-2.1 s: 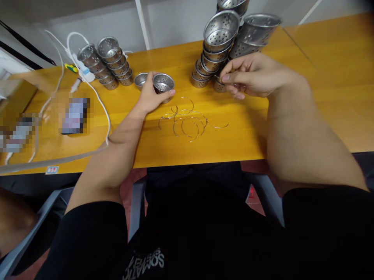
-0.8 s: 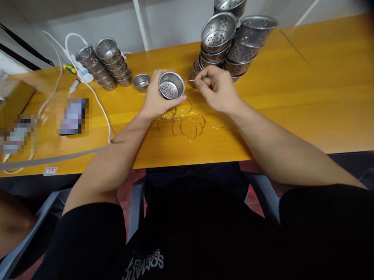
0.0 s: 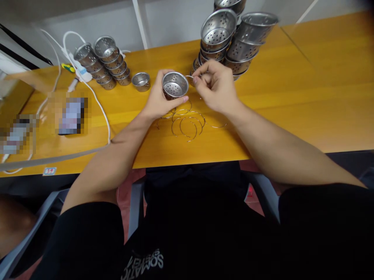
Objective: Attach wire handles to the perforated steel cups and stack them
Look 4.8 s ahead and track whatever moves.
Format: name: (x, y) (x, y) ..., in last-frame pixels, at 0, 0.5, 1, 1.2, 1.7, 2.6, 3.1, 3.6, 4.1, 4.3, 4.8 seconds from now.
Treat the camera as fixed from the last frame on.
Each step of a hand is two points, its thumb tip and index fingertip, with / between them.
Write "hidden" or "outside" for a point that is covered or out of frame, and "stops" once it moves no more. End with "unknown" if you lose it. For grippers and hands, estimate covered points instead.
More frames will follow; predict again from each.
perforated steel cup: (175, 86) (180, 89) (177, 90) (180, 90) (180, 90) (177, 87) (177, 88) (203, 93) (205, 89) (203, 89) (207, 87)
curved wire handle: (189, 76) (189, 80) (184, 88) (184, 91) (182, 92) (181, 91) hidden hidden hidden hidden hidden
left hand: (188, 100)/(174, 75) (192, 107)/(180, 77) (190, 100)/(181, 84) (192, 105)/(183, 82) (189, 103)/(183, 81) (188, 101)/(178, 77) (185, 106)/(178, 77) (184, 104)/(183, 87) (186, 105)/(184, 94) (187, 100)/(183, 93) (165, 96)/(154, 71)
right hand: (184, 79)/(189, 81) (178, 82)/(187, 79) (183, 96)/(190, 89) (181, 94)/(193, 87) (179, 97)/(189, 90) (177, 89)/(177, 77) (181, 105)/(176, 96) (207, 100)/(211, 103) (209, 99)/(211, 101) (201, 95)/(202, 97) (197, 115)/(194, 112)

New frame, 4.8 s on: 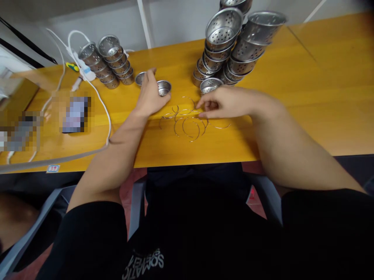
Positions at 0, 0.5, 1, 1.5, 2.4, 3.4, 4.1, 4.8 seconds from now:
perforated steel cup: (163, 89) (167, 83) (176, 84) (175, 85) (171, 81) (176, 85) (184, 88) (184, 90)
curved wire handle: hidden (204, 116) (201, 113) (203, 108) (187, 97) (194, 78) (192, 80) (187, 91)
left hand: (168, 95)/(158, 70) (172, 95)/(165, 68) (186, 98)/(172, 60) (186, 100)/(174, 71) (179, 97)/(171, 70) (183, 103)/(176, 71) (195, 106)/(185, 79) (189, 109)/(188, 81)
right hand: (200, 115)/(197, 112) (210, 118)/(212, 116) (205, 117)/(206, 116) (210, 112)/(207, 115) (197, 115)/(190, 111) (187, 83)/(191, 82) (185, 80)/(187, 80) (177, 91)/(192, 88)

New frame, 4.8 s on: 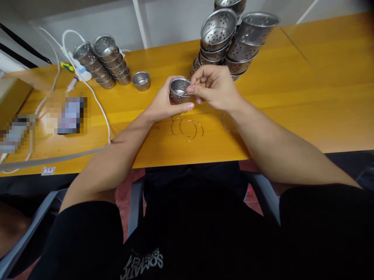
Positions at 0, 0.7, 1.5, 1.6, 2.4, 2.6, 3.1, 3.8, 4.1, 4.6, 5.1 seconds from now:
perforated steel cup: (180, 90) (181, 90) (178, 86) (178, 87) (207, 79) (207, 81) (207, 85) stops
perforated steel cup: (141, 80) (141, 80) (141, 80) (141, 80) (141, 80) (141, 80) (141, 80) (141, 80) (143, 80) (155, 85) (157, 85)
curved wire handle: (223, 122) (223, 122) (223, 122) (223, 122) (223, 122) (223, 122) (223, 122) (223, 122) (223, 122) (207, 118) hidden
left hand: (185, 109)/(184, 81) (189, 104)/(185, 81) (184, 103)/(181, 76) (186, 101)/(182, 75) (186, 105)/(184, 84) (186, 105)/(185, 87) (188, 106)/(185, 90) (166, 85)/(162, 65) (161, 91)/(150, 80) (163, 95)/(152, 82) (165, 96)/(151, 75)
right hand: (173, 91)/(189, 88) (177, 94)/(191, 90) (181, 104)/(176, 95) (181, 104)/(178, 95) (210, 93)/(211, 91) (211, 93)/(211, 93) (211, 96)/(208, 97) (208, 72)/(220, 76) (220, 109)/(218, 108) (217, 117)/(216, 119) (197, 118)/(198, 118)

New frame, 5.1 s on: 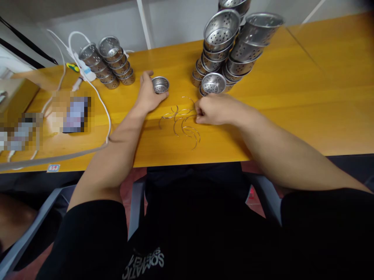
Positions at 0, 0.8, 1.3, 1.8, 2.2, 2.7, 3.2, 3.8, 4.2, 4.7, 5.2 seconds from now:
perforated steel cup: (160, 86) (169, 84) (168, 84) (167, 82) (167, 82) (167, 83) (168, 84) (168, 85) (167, 82) (167, 81) (173, 84)
curved wire handle: hidden hidden hidden hidden hidden hidden hidden (189, 121) (187, 115) (182, 104) (189, 82)
left hand: (167, 96)/(154, 75) (178, 96)/(166, 66) (178, 95)/(166, 68) (177, 95)/(164, 67) (178, 96)/(166, 70) (178, 96)/(166, 72) (174, 95)/(164, 71) (176, 95)/(165, 72) (176, 93)/(164, 68) (176, 92)/(165, 70) (180, 99)/(173, 75)
right hand: (200, 118)/(201, 118) (185, 110)/(181, 111) (189, 116)/(187, 115) (184, 110)/(178, 108) (178, 129)/(168, 125) (189, 121)/(178, 125) (187, 119)/(186, 123) (198, 122)/(196, 124) (192, 117)/(191, 116) (179, 107)/(178, 104) (179, 86)/(183, 82)

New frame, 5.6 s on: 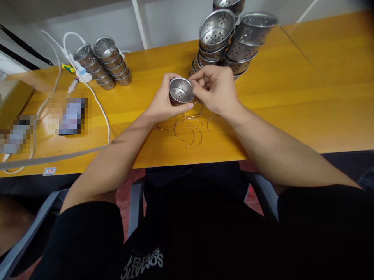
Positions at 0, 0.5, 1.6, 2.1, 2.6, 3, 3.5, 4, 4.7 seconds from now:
perforated steel cup: (181, 91) (181, 91) (180, 89) (178, 89) (178, 90) (179, 89) (180, 85) (208, 78) (210, 79)
curved wire handle: (188, 81) (183, 87) (181, 91) hidden hidden hidden hidden hidden hidden
left hand: (192, 106)/(180, 81) (192, 104)/(183, 82) (188, 103)/(180, 78) (188, 100)/(178, 75) (185, 103)/(178, 76) (189, 102)/(180, 73) (191, 99)/(183, 75) (185, 98)/(182, 82) (186, 97)/(182, 86)
right hand: (180, 83)/(183, 84) (179, 85)/(185, 88) (182, 92)/(189, 85) (184, 100)/(183, 94) (183, 101)/(180, 95) (183, 106)/(176, 98) (184, 108)/(185, 99) (207, 94)/(214, 92) (207, 96)/(211, 92)

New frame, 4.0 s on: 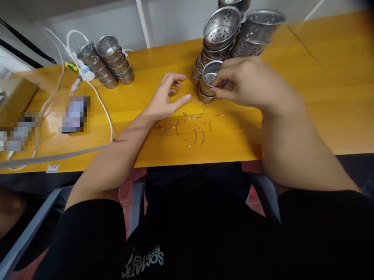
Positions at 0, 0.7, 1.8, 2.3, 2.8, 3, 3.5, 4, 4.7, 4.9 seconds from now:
perforated steel cup: (212, 77) (214, 78) (217, 80) (219, 74) stops
short stack of perforated steel cups: (110, 51) (110, 51) (110, 51) (110, 51) (111, 52) (114, 53) (117, 60) (117, 58) (149, 67) (153, 78)
short stack of perforated steel cups: (124, 73) (124, 73) (124, 73) (124, 73) (129, 72) (132, 73) (134, 82) (134, 81) (123, 73) (123, 73)
left hand: (188, 97)/(185, 81) (189, 96)/(185, 85) (188, 97)/(186, 85) (129, 80)/(116, 46) (147, 63)/(130, 60) (174, 80)/(151, 73) (126, 72)/(113, 61) (167, 66)/(146, 54) (165, 77)/(147, 56) (170, 75)/(157, 72)
right hand: (211, 93)/(218, 91) (210, 95)/(215, 91) (212, 79)/(211, 75) (187, 109)/(187, 110) (186, 109)/(189, 108) (186, 108)/(190, 108) (186, 109)/(190, 109) stops

